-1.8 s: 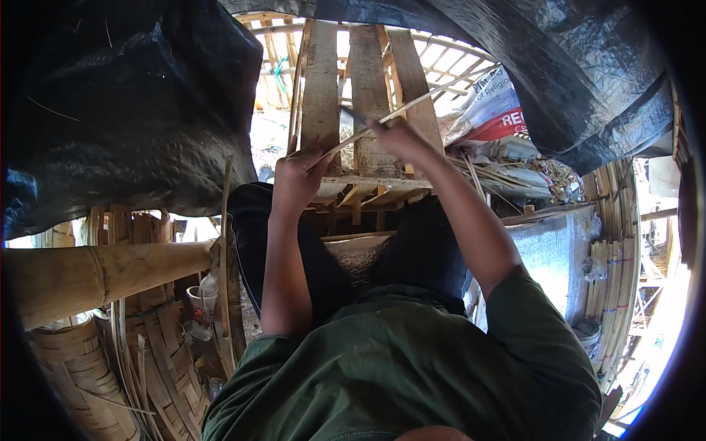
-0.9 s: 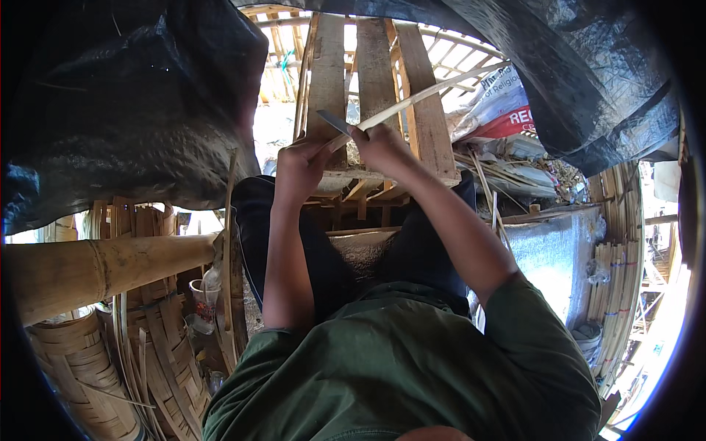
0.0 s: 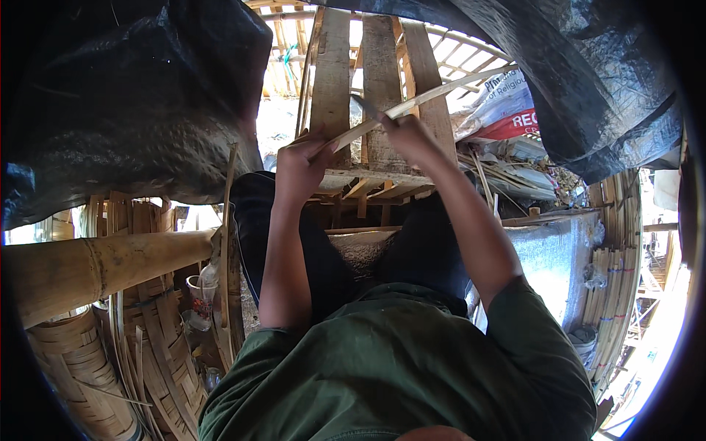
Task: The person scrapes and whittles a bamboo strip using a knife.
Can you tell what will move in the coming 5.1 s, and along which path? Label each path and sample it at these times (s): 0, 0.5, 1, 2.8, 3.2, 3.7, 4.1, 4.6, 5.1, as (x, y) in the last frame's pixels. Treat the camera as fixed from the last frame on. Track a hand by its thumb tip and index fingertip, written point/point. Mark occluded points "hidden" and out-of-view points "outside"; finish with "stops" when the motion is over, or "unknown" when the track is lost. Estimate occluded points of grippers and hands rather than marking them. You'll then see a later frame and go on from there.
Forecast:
long thin bamboo strip: (402, 108) (400, 112) (405, 115) (402, 120) (399, 120) stops
knife with pink handle: (382, 118) (364, 129) (384, 121) (389, 151) (393, 143) (394, 138) (384, 145) (375, 153) (372, 153)
left hand: (332, 146)/(331, 140) (338, 148)/(339, 147) (335, 155)/(335, 156) (291, 146)/(323, 121) (293, 144)/(322, 119) (293, 145)/(306, 114) (298, 150)/(306, 114) stops
right hand: (386, 111)/(394, 134) (371, 122)/(384, 144) (379, 132)/(385, 129) (385, 156)/(386, 177) (387, 149)/(392, 170) (387, 144)/(393, 168) (392, 137)/(398, 158) (381, 149)/(388, 168) (383, 152)/(385, 173)

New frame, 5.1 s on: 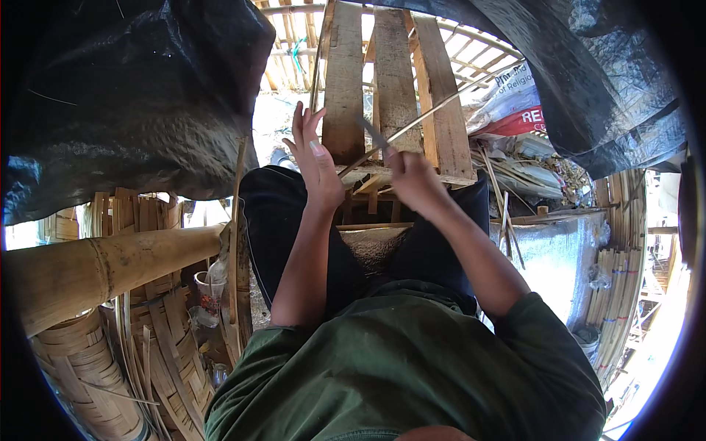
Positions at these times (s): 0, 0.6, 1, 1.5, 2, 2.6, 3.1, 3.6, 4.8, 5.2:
knife with pink handle: (386, 148) (408, 137) (388, 152) (386, 154) (388, 162) (401, 152) (382, 163) (379, 163) (380, 158) (372, 165)
right hand: (398, 147)/(399, 169) (398, 145)/(400, 169) (396, 145)/(400, 167) (393, 151)/(395, 181) (396, 155)/(398, 180) (396, 155)/(395, 177) (391, 159)/(390, 179) (386, 159)/(387, 181) (393, 151)/(390, 175) (373, 164)/(379, 192)

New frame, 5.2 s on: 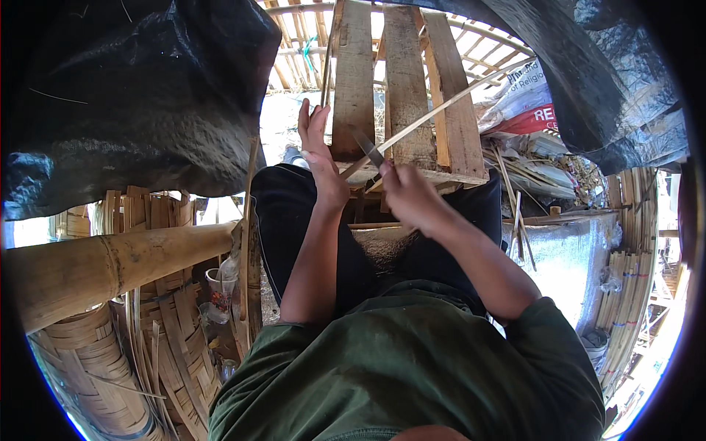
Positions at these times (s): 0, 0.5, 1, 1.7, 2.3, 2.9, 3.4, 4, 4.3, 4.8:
long thin bamboo strip: (421, 120) (419, 121) (423, 120) (419, 122) (417, 123) (412, 123) (417, 122) (427, 115) (437, 106) (437, 103)
knife with pink handle: (382, 163) (393, 148) (390, 153) (388, 149) (372, 145) (409, 87) (426, 82) (428, 106) (419, 105) (445, 102)
left hand: (309, 154)/(332, 105) (309, 155)/(330, 104) (307, 155)/(325, 104) (304, 156)/(313, 105) (309, 154)/(307, 109) (300, 154)/(307, 106) (305, 151)/(313, 105) (367, 155)/(370, 144) (363, 148)/(362, 140) (382, 135)/(378, 130)
right hand: (382, 162)/(389, 190) (393, 154)/(388, 172) (374, 166)/(378, 193) (383, 157)/(382, 183) (348, 165)/(356, 163) (375, 104)/(379, 112) (411, 95)/(423, 101) (423, 114)/(431, 102) (413, 115)/(418, 107) (454, 105)/(451, 103)

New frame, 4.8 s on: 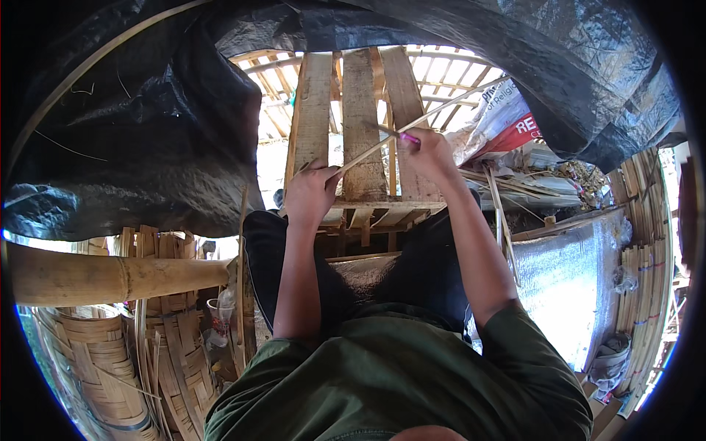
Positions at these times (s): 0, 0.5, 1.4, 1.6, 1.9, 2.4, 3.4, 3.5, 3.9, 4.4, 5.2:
knife with pink handle: (400, 136) (408, 132) (412, 131) (406, 138) (405, 138) (398, 143) (385, 148) (397, 139) (375, 154) (386, 153) (399, 138)
right hand: (408, 137)/(408, 135) (407, 132)/(416, 148) (401, 135)/(414, 157) (401, 136)/(415, 160) (394, 139)/(406, 162) (397, 139)/(409, 162) (390, 144)/(401, 162) (392, 143)/(402, 163) (379, 148)/(392, 169) (383, 147)/(395, 164) (390, 143)/(400, 162)

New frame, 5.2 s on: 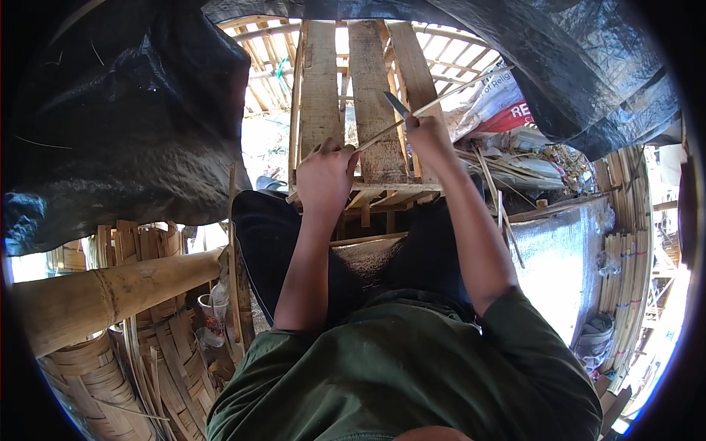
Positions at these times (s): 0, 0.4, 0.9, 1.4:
knife with pink handle: (407, 115) (396, 123) (418, 110) (420, 110)
right hand: (399, 120)/(406, 140) (406, 117)/(414, 137) (420, 109)/(429, 126) (421, 109)/(431, 130)

